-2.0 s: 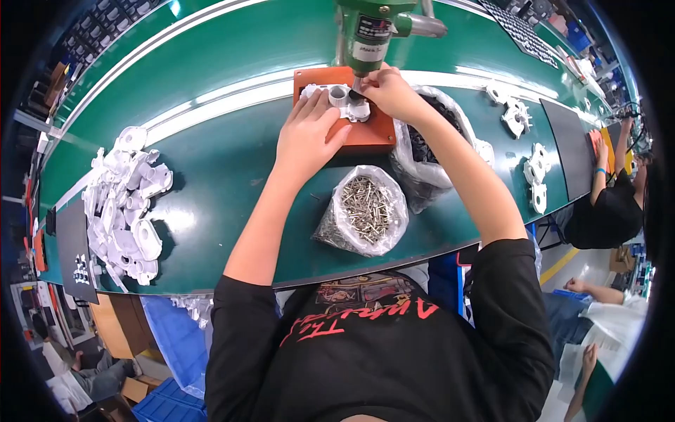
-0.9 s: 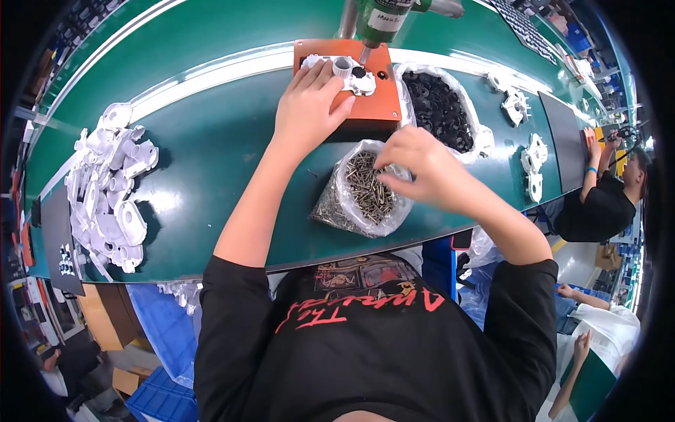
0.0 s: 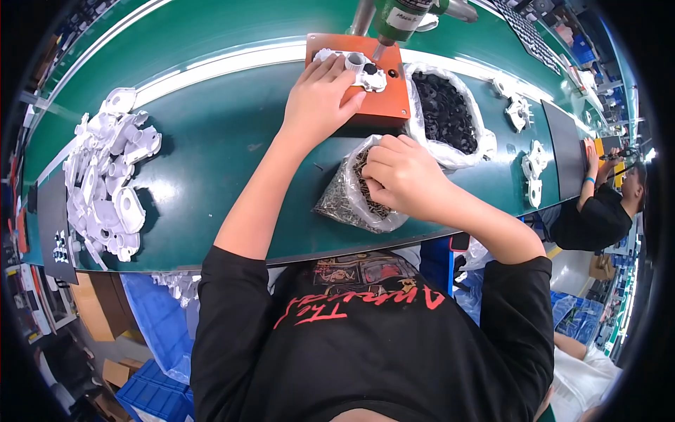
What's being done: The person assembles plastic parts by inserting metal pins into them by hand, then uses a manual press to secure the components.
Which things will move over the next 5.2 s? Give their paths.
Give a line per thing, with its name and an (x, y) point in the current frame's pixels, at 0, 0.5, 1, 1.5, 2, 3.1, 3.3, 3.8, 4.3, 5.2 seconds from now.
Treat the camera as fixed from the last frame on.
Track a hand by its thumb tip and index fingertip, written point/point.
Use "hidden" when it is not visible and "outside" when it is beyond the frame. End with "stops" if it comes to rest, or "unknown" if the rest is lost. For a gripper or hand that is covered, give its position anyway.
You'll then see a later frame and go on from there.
metal press lever with red knob: hidden hidden hidden hidden hidden (567, 73) (489, 148) (401, 23) (232, 54) hidden
white plastic housing assembly: (354, 70) (352, 73) (358, 82) (362, 86) (367, 87) (318, 155) (376, 125) (320, 137) (243, 197) (391, 80)
white pronged plastic plate: (534, 193) (534, 193) (534, 193) (534, 193) (534, 193) (534, 193) (534, 193) (534, 193) (534, 193) (575, 294)
small black plastic piece: (370, 69) (370, 69) (370, 69) (370, 69) (370, 69) (370, 69) (370, 69) (370, 69) (255, 191) hidden
small metal pin: hidden (407, 103) (384, 76) (387, 80) (389, 82) hidden hidden hidden hidden hidden
left hand: (357, 91)/(347, 75) (356, 96)/(346, 79) (364, 105)/(352, 90) (368, 110)/(357, 95) (371, 113)/(360, 97) (355, 171)/(350, 162) (368, 153)/(363, 142) (333, 160)/(314, 128) (248, 203)/(232, 182) (343, 98)/(324, 78)
right hand: (374, 179)/(373, 174) (411, 101)/(414, 105) (385, 73)/(386, 80) (388, 79)/(386, 81) (389, 82)/(389, 82) unknown

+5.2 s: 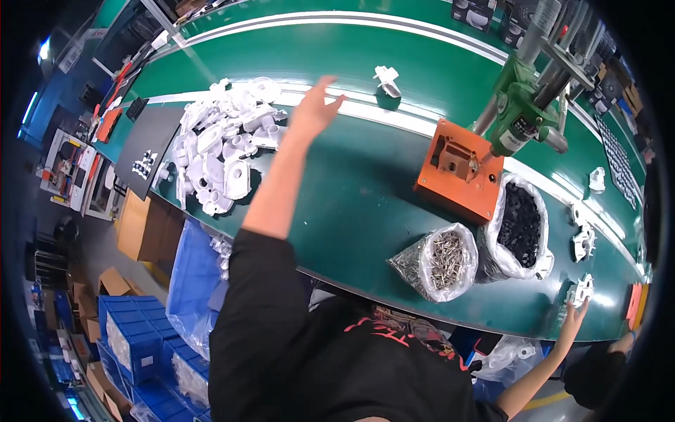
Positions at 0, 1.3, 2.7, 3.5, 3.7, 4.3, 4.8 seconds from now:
white plastic housing: (268, 137) (357, 132) (375, 130) (361, 122) (368, 124) (367, 137) (332, 134)
white pronged plastic plate: (575, 296) (401, 130) (397, 142) (394, 150) (401, 144) (389, 152) (403, 158)
left hand: (346, 97)/(327, 78) (347, 130)/(344, 116) (364, 143)/(362, 141) (371, 172)/(361, 143) (372, 172)/(363, 143) (367, 164)/(374, 136) (339, 156)/(320, 121)
right hand: (568, 306)/(583, 296) (408, 148)/(419, 142) (399, 161)/(407, 132) (381, 179)/(418, 130) (387, 173)/(422, 124) (383, 179)/(405, 135) (384, 205)/(410, 148)

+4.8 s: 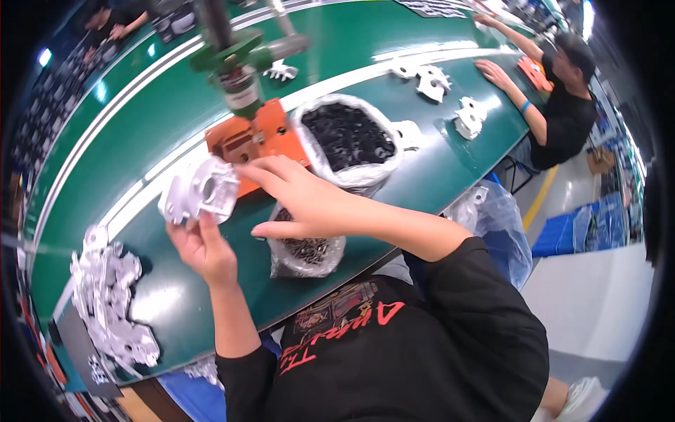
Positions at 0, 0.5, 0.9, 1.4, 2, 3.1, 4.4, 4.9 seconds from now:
white plastic housing: (185, 196) (242, 144) (244, 146) stops
white pronged plastic plate: (216, 190) (256, 147) (263, 150) (267, 149) (269, 149) hidden (268, 148) (269, 148)
small black plastic piece: hidden hidden hidden (322, 120) (270, 141) (267, 138) stops
left hand: (202, 209)/(173, 192) (233, 164)/(233, 156) (245, 169)/(242, 164) (260, 166)/(250, 159) stops
right hand: (263, 222)/(247, 159) (423, 136)/(423, 130) (382, 154)/(380, 148) (330, 124)/(326, 116) (275, 138)/(274, 131) (270, 138)/(268, 130) (324, 226)/(318, 222) (314, 214)/(308, 207)

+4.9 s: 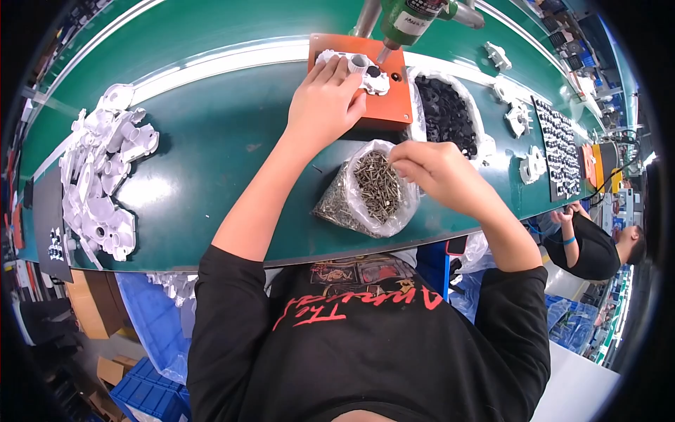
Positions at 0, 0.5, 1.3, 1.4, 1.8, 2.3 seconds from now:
small metal pin: (391, 165) (384, 66) (378, 67) (378, 67) hidden hidden
right hand: (400, 170)/(396, 161) (392, 71)/(387, 63) (382, 69)/(383, 65) (388, 77)/(383, 68) (390, 102)/(379, 76) unknown

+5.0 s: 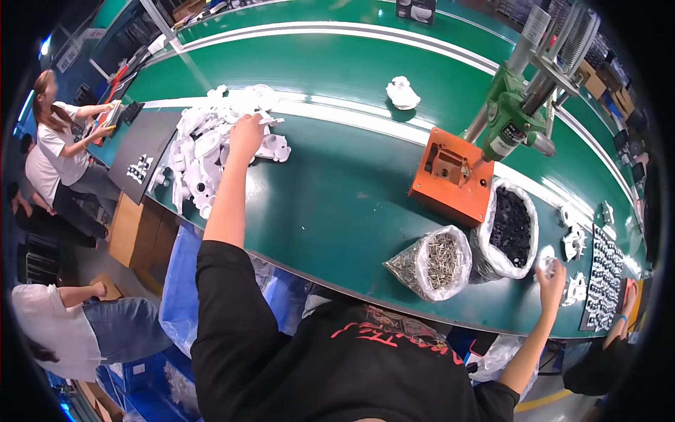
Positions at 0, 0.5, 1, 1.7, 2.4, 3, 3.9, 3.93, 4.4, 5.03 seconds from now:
white plastic housing: (259, 120) (445, 217) (439, 223) (503, 192) (462, 162) (449, 165) (461, 164) (460, 164) (452, 163) (452, 165)
white pronged plastic plate: (546, 262) (471, 231) (438, 233) (470, 186) (465, 178) stops
left hand: (260, 125)/(258, 120) (437, 194)/(453, 182) (411, 184)/(431, 183) (445, 187)/(449, 174) (445, 179)/(444, 177) (459, 187)/(457, 177) (454, 183)/(454, 177) (453, 183)/(453, 177) (459, 189)/(456, 180) (458, 185)/(457, 173)
right hand: (541, 271)/(556, 259) (460, 255)/(465, 205) (413, 257)/(436, 216) (511, 253)/(524, 235) (508, 236)/(511, 230) (526, 237)/(528, 233) (472, 178)/(476, 175) (471, 177)/(475, 173) (478, 180)/(479, 175) (465, 245)/(465, 230)

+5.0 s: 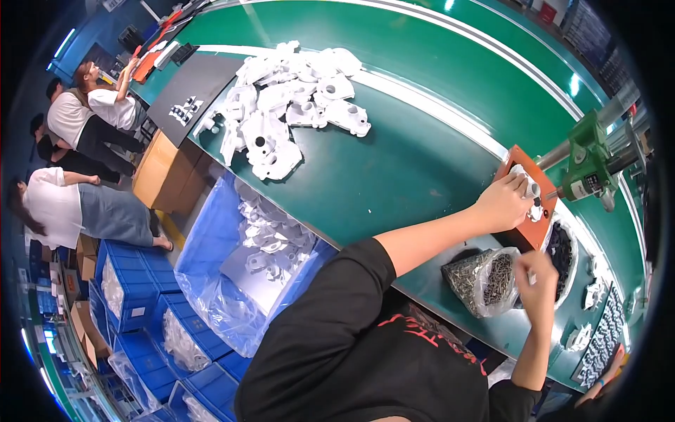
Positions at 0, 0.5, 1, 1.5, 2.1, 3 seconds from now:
metal press lever with red knob: (620, 172) (620, 172) (620, 172) (620, 172) (620, 172) (628, 309)
white plastic housing: (527, 188) (529, 191) (527, 191) (527, 192) (527, 191) (515, 224)
white pronged plastic plate: (535, 210) (536, 213) (532, 211) (531, 212) (525, 224) (515, 244)
small metal pin: hidden hidden (549, 216) (537, 198) hidden hidden
left hand: (522, 207)/(524, 195) (523, 209)/(525, 198) (520, 206)/(522, 198) (520, 207)/(520, 197) (519, 206)/(519, 198) (507, 198)/(507, 191)
right hand: (517, 268)/(521, 254) (500, 279)/(501, 272) (551, 219)/(551, 216) (537, 199)/(539, 200) (535, 222)/(537, 205) (642, 241)/(633, 235)

